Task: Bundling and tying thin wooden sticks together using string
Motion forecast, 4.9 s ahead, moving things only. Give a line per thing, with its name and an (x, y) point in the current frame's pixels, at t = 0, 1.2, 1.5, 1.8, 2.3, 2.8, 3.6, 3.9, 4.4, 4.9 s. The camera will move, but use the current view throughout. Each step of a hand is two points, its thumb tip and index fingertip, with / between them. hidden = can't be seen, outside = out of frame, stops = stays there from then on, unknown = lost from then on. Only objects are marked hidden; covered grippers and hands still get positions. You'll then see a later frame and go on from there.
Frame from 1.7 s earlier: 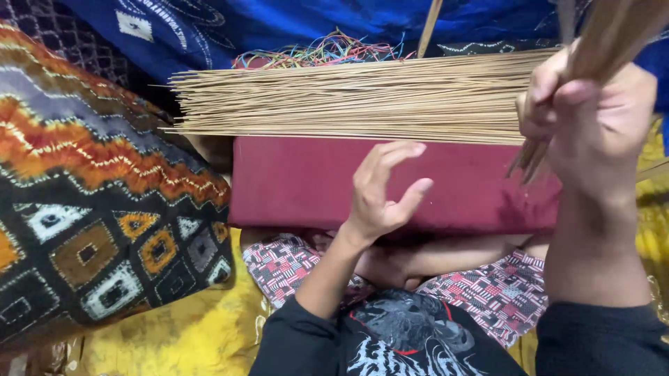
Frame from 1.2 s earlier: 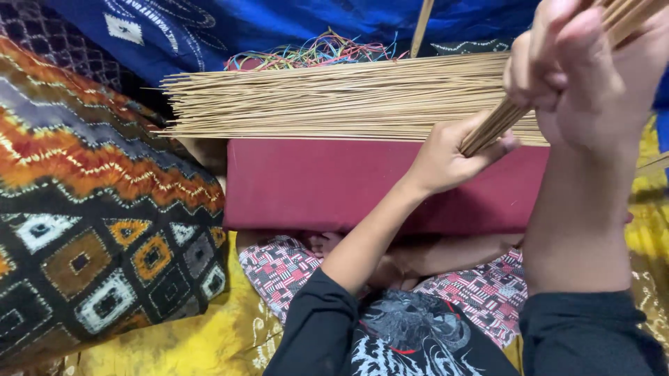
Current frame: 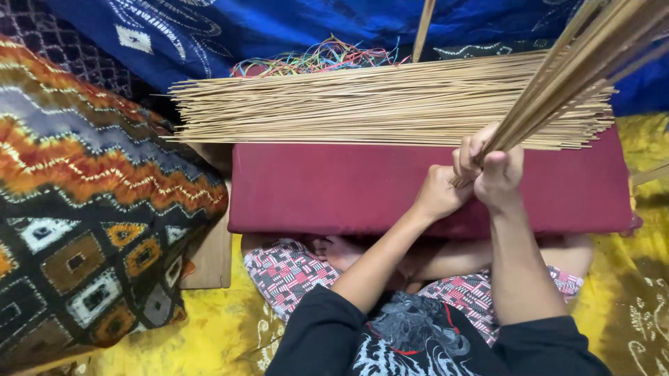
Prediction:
small bundle of thin wooden sticks: (538, 99) (338, 156) (333, 159) (324, 166) (337, 161) stops
left hand: (476, 186)/(464, 191) (385, 156)/(384, 151) (379, 156)/(376, 148) (376, 153)/(370, 146) (396, 155)/(394, 148) (393, 156)/(388, 150) (403, 156)/(396, 149) stops
right hand: (503, 154)/(470, 153) (420, 165)/(416, 161) (412, 154)/(413, 154) (408, 150)/(408, 148) (425, 153)/(426, 154) (422, 156)/(429, 155) (429, 152)/(429, 152) (429, 154)/(429, 148) (427, 152)/(426, 155) (425, 159)/(426, 156)

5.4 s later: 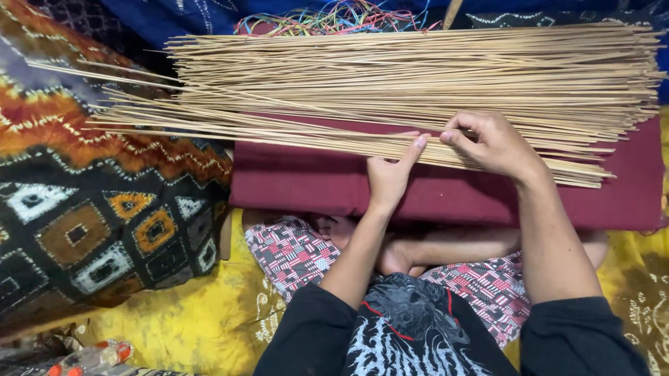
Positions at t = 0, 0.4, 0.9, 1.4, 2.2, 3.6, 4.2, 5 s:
right hand: (449, 138)/(448, 142) (449, 135)/(452, 124) (456, 127)/(451, 126) (447, 136)/(448, 138) (447, 130)/(447, 130) (444, 130)/(449, 130) (443, 137)/(449, 139) (446, 136)/(446, 136)

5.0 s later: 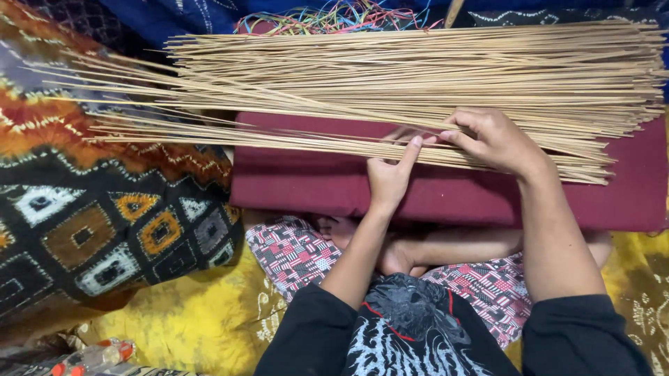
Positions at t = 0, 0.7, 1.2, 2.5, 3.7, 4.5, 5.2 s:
small bundle of thin wooden sticks: (345, 127) (340, 131) (344, 131) (337, 130) (337, 125) (337, 121) (337, 108)
right hand: (447, 136)/(447, 136) (438, 146)/(450, 146) (440, 150)/(442, 141) (438, 140)/(437, 139) (434, 152)/(461, 142) (438, 146)/(432, 129) (442, 135)/(436, 123)

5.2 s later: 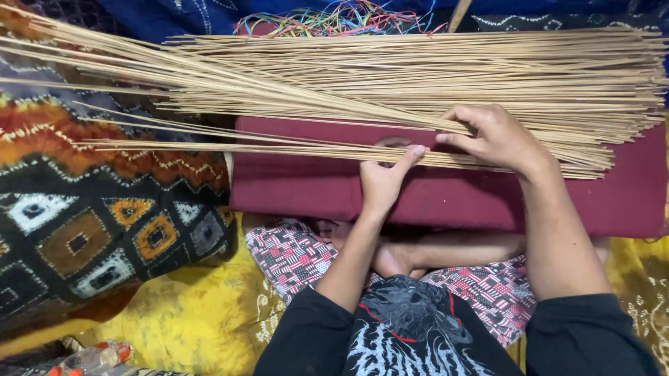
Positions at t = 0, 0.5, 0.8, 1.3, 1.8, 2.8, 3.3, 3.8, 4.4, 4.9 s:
small bundle of thin wooden sticks: (340, 113) (340, 125) (339, 109) (339, 117) (340, 126) (338, 122) (338, 139) (339, 130) (337, 124) (337, 124)
left hand: (425, 149)/(411, 141) (416, 143)/(407, 135) (411, 144)/(407, 135) (419, 143)/(409, 131) (418, 144)/(408, 132) (422, 147)/(420, 140) (424, 151)/(420, 148) (420, 149)/(419, 145) stops
right hand: (445, 141)/(440, 129) (444, 147)/(439, 140) (444, 144)/(441, 128) (452, 146)/(441, 137) (441, 152)/(435, 145) (442, 146)/(439, 145) (435, 159)/(431, 153) (437, 160)/(429, 144) (435, 159)/(432, 142) (435, 154)/(429, 140)

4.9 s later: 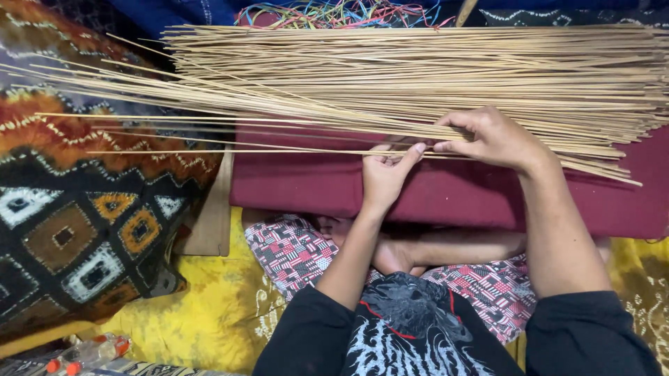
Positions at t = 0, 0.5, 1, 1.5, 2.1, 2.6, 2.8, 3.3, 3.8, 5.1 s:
small bundle of thin wooden sticks: (340, 118) (339, 118) (352, 134) (304, 118) (662, 17) (559, 63) (550, 74) (521, 69) (511, 48) (360, 54)
left hand: (421, 146)/(421, 136) (422, 147)/(421, 138) (419, 145)/(410, 123) (382, 136)/(392, 134) outside (562, 110)/(558, 113) (576, 126)/(564, 132) (528, 140)/(552, 123) (527, 88)/(530, 106) (480, 215)/(478, 192)
right hand: (439, 151)/(434, 137) (440, 149)/(434, 128) (434, 158)/(423, 125) (449, 170)/(449, 146) (480, 130)/(482, 145) (448, 145)/(448, 147) (445, 149)/(445, 147) (435, 155)/(436, 149) (424, 154)/(435, 166) (534, 183)/(526, 176)

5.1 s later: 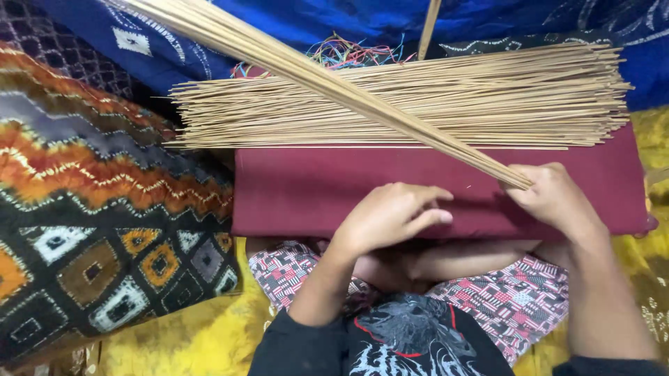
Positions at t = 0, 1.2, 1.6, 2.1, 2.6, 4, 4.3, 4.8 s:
small bundle of thin wooden sticks: (340, 91) (356, 180) (355, 181) (355, 181) stops
pink string: hidden hidden hidden hidden hidden (431, 170) (488, 177) (501, 200)
left hand: (450, 217)/(450, 198) (422, 189)/(415, 170) (426, 194)/(415, 164) (428, 188)/(413, 162) (419, 176)/(410, 163) (400, 174)/(398, 173) (389, 174)/(383, 175) (468, 199)/(455, 195)
right hand: (512, 189)/(504, 183) (498, 193)/(496, 167) (496, 191)/(495, 163) (442, 140)/(436, 123) (364, 57)/(374, 54) (483, 169)/(487, 167) (600, 171)/(600, 176) (477, 198)/(467, 191)

